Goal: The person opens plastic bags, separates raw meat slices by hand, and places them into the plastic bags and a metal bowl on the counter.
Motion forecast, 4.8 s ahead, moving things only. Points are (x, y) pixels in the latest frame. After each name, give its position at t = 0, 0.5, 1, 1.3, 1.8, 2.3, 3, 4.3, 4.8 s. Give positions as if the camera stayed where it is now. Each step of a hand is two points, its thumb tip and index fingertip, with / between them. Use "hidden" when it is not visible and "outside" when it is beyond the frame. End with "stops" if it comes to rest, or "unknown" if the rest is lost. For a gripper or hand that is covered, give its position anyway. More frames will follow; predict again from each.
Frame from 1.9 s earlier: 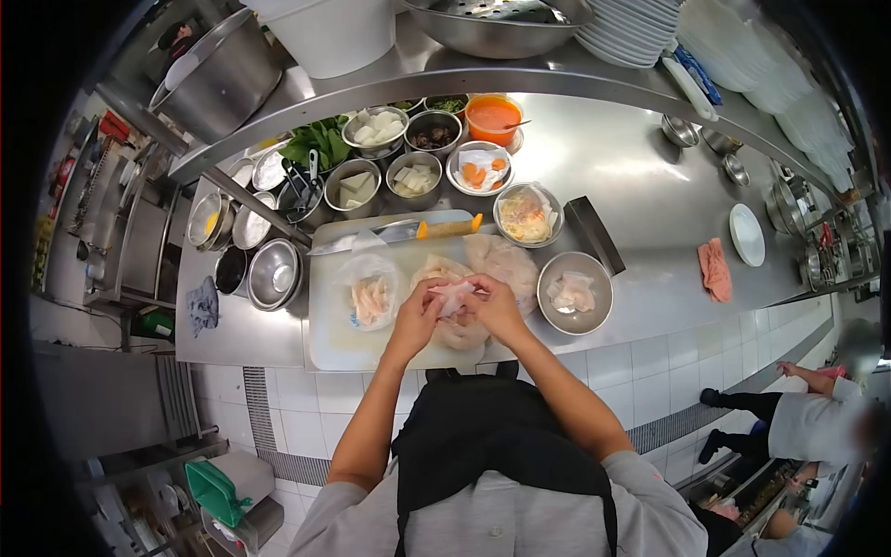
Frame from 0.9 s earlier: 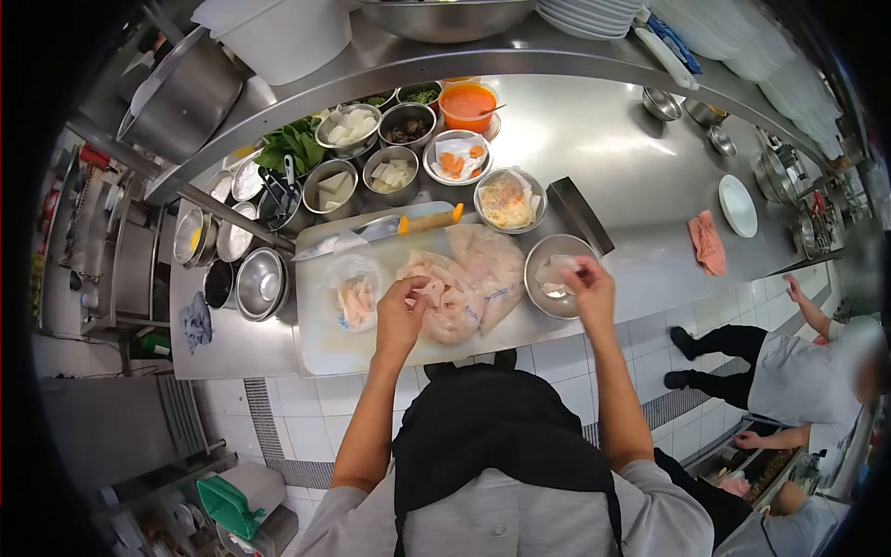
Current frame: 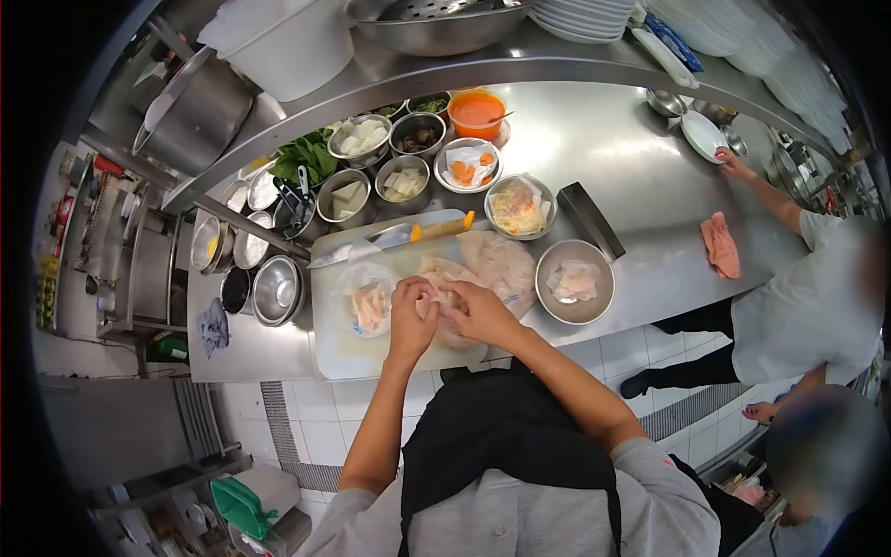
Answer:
raw meat slice: (437, 297) (441, 295) (462, 290) (469, 291) (577, 274) hidden hidden hidden hidden
raw meat slice: hidden hidden hidden hidden hidden hidden (438, 298) (575, 272) hidden
left hand: (433, 303)/(430, 291) (428, 290)/(434, 285) (449, 292)/(451, 280) (460, 305)/(457, 285) (456, 329)/(458, 305) (463, 327)/(465, 313) (433, 307)/(435, 293) (441, 304)/(445, 284) (429, 298)/(427, 283)
right hand: (451, 309)/(447, 290) (443, 308)/(442, 296) (466, 286)/(467, 274) (486, 279)/(480, 273) (605, 264)/(604, 256) (488, 304)/(485, 288) (450, 309)/(443, 284) (554, 300)/(550, 288) (599, 288)/(601, 270)

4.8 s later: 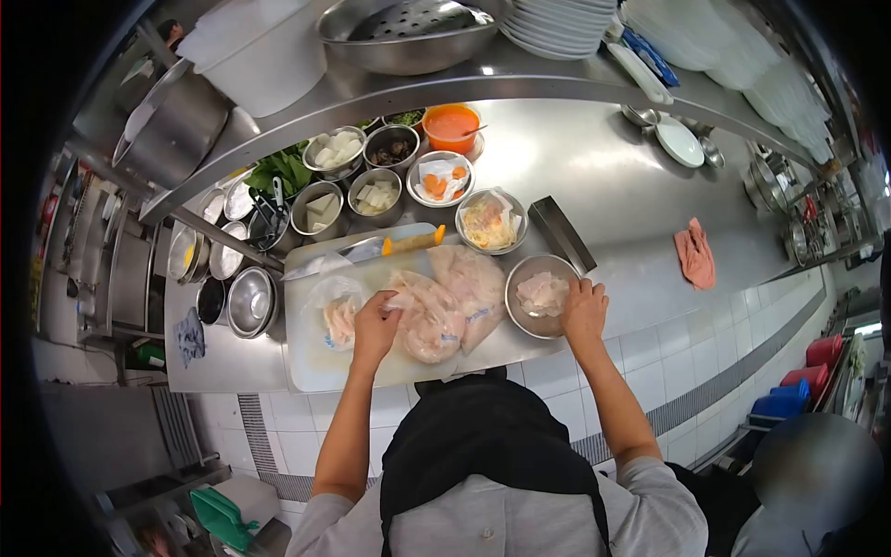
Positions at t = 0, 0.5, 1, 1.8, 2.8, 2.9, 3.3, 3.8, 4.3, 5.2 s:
clear plastic bag of raw meat slices with blue print: (430, 319) (430, 319) (430, 319) (415, 318) (409, 314) (408, 314) (391, 316) (391, 316) (391, 316) (421, 317)
raw meat slice: (400, 301) (400, 305) (405, 308) (364, 318) hidden hidden hidden hidden hidden hidden
raw meat slice: hidden hidden hidden hidden hidden (413, 310) (386, 307) (330, 313) hidden hidden
left hand: (400, 313)/(397, 298) (388, 302)/(396, 288) (384, 299)/(400, 290) (374, 329)/(378, 313) (309, 312)/(297, 295) (304, 306)/(291, 291) (312, 321)/(308, 307) (299, 332)/(295, 318) (322, 333)/(317, 320) (401, 322)/(396, 310)
right hand: (570, 302)/(571, 284) (574, 299)/(569, 289) (543, 297)/(540, 285) (420, 312)/(417, 298) (418, 318)/(414, 301) (419, 317)/(418, 302) (391, 292)/(381, 292) (333, 302)/(329, 304) (407, 312)/(403, 285) (437, 303)/(429, 301)

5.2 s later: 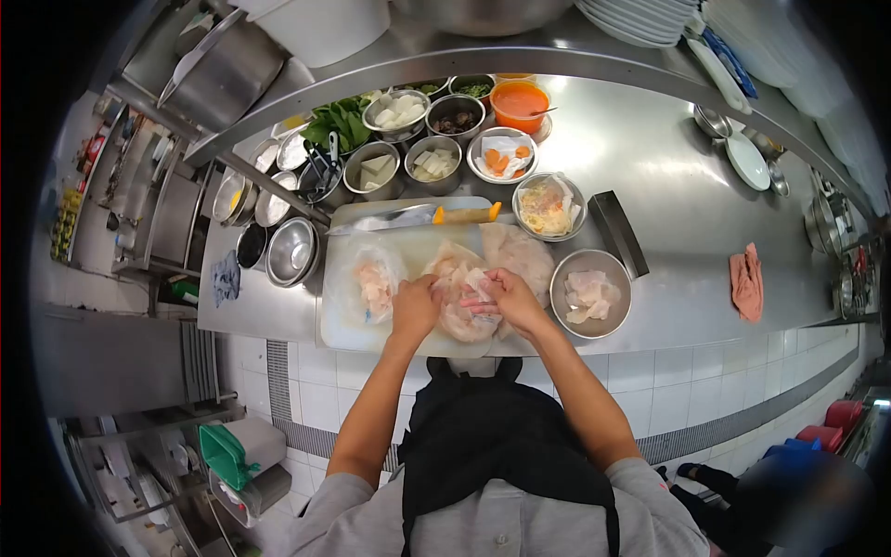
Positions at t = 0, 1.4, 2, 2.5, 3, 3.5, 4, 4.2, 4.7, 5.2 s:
raw meat slice: (471, 285) (476, 290) (593, 296) (586, 294) (585, 296) (580, 297) (580, 292) (581, 291) (578, 296) hidden
raw meat slice: hidden hidden hidden hidden hidden hidden hidden hidden (451, 275) (434, 291)
left hand: (440, 294)/(437, 281) (445, 280)/(455, 271) (455, 299)/(459, 281) (455, 300)/(458, 285) (452, 287)/(451, 275) (455, 291)/(453, 280) (461, 292)/(456, 277) (461, 291)/(457, 277) (448, 276)/(453, 271) (427, 298)/(428, 286)
right hand: (481, 281)/(472, 277) (501, 295)/(502, 288) (620, 304)/(619, 293) (596, 317)/(597, 309) (590, 313)/(595, 305) (576, 305)/(585, 300) (597, 287)/(599, 277) (595, 295)/(595, 287) (500, 304)/(504, 288) (455, 311)/(455, 299)

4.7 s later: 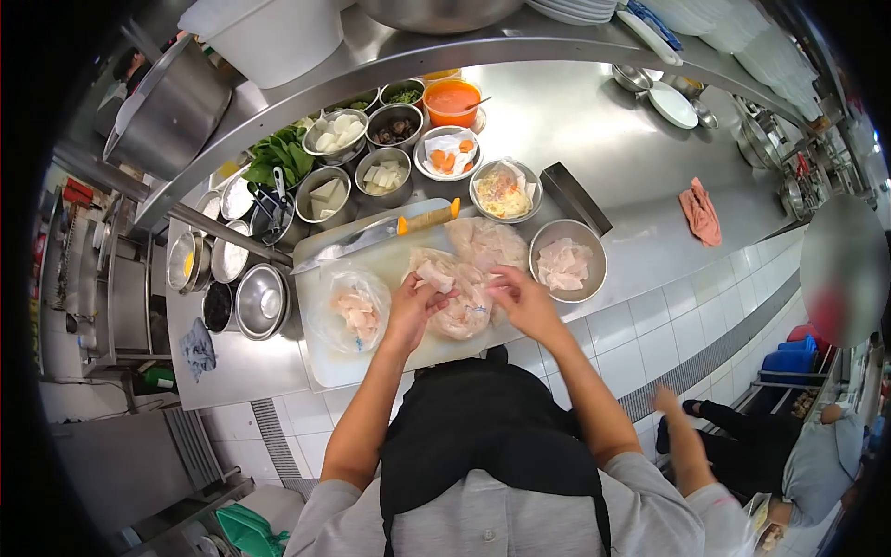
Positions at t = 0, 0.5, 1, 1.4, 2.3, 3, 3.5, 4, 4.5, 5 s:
raw meat slice: (436, 277) (423, 298) (371, 304) hidden hidden hidden hidden hidden hidden hidden
raw meat slice: hidden hidden hidden hidden hidden (421, 284) (420, 292) (390, 305) (347, 312) hidden
left hand: (434, 278)/(436, 273) (418, 307)/(414, 295) (376, 313)/(371, 292) (436, 305)/(431, 283) (358, 309)/(347, 290) (401, 320)/(393, 296) (411, 307)/(416, 285) (383, 310)/(382, 295) (329, 318)/(320, 297) (382, 320)/(378, 298)
right hand: (493, 290)/(491, 275) (449, 311)/(446, 300) (448, 299)/(439, 277) (452, 281)/(444, 270) (440, 287)/(436, 265) (438, 283)/(430, 274) (422, 299)/(412, 286) (387, 296)/(381, 303) (432, 278)/(421, 262) (425, 295)/(418, 276)

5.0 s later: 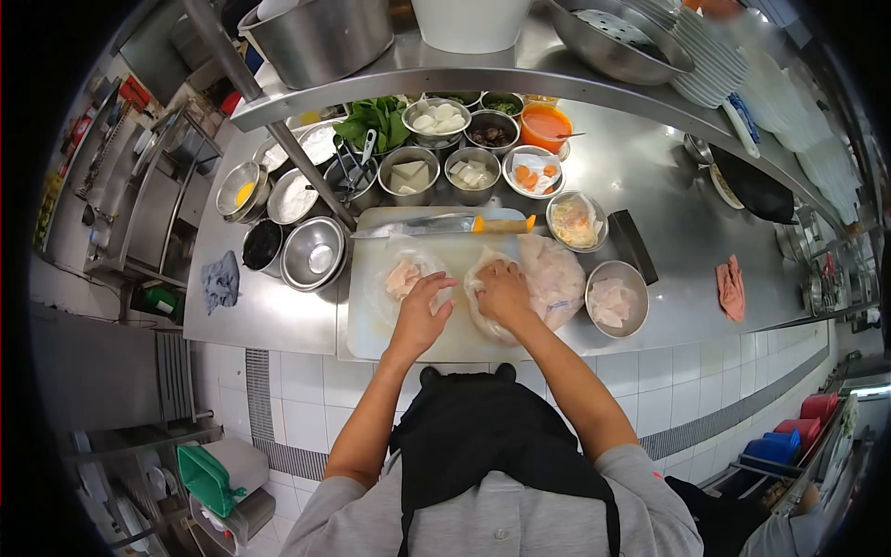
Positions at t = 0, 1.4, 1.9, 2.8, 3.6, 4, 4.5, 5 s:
clear plastic bag of raw meat slices with blue print: (491, 295) (491, 295) (491, 295) (495, 300) (511, 312) stops
raw meat slice: hidden (490, 292) (415, 283) hidden hidden hidden hidden hidden
raw meat slice: hidden hidden hidden hidden (519, 284) (523, 288) (499, 294) (504, 287)
left hand: (451, 305)/(453, 282) (482, 292)/(485, 283) (410, 292)/(409, 270) (438, 305)/(441, 285) (454, 313)/(458, 291) (511, 298)/(514, 280) (486, 298)/(487, 290) (484, 285)/(484, 276)
right hand: (485, 295)/(483, 275) (532, 283)/(517, 283) (502, 284)/(495, 277) (492, 287)/(485, 270) (523, 275)/(522, 261) (532, 277)/(522, 266) (496, 301)/(499, 288) (503, 297)/(502, 287)

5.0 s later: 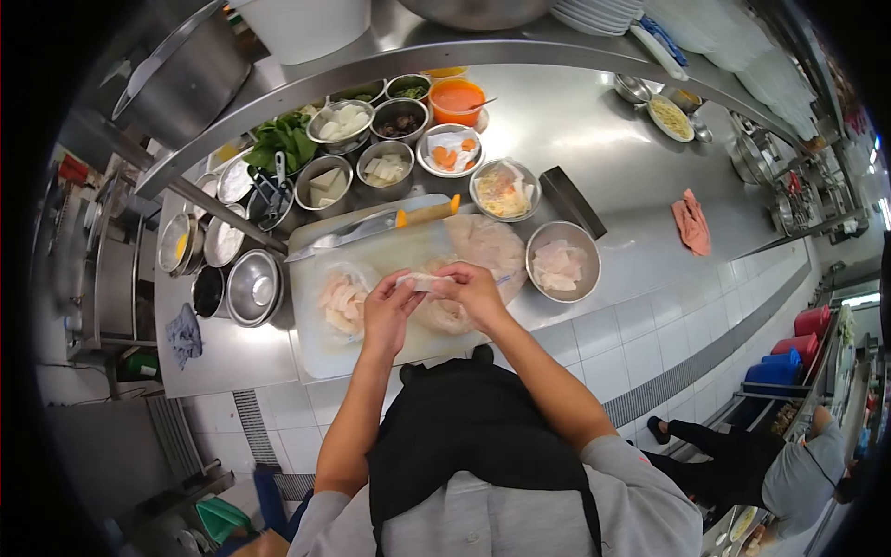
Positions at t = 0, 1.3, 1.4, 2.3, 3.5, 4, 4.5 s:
raw meat slice: (425, 281) (565, 266) (565, 264) (561, 264) hidden hidden hidden
raw meat slice: hidden hidden hidden (426, 280) (344, 300) hidden hidden
left hand: (409, 282)/(409, 272) (438, 293)/(435, 272) (437, 288)/(436, 270) (421, 294)/(426, 259) (313, 325)/(314, 301) (374, 310)/(376, 290) (417, 291)/(417, 269)
right hand: (433, 289)/(432, 279) (578, 271)/(576, 269) (578, 267)/(578, 264) (436, 291)/(432, 269) (446, 290)/(436, 273) (429, 303)/(424, 285) (446, 286)/(442, 278)

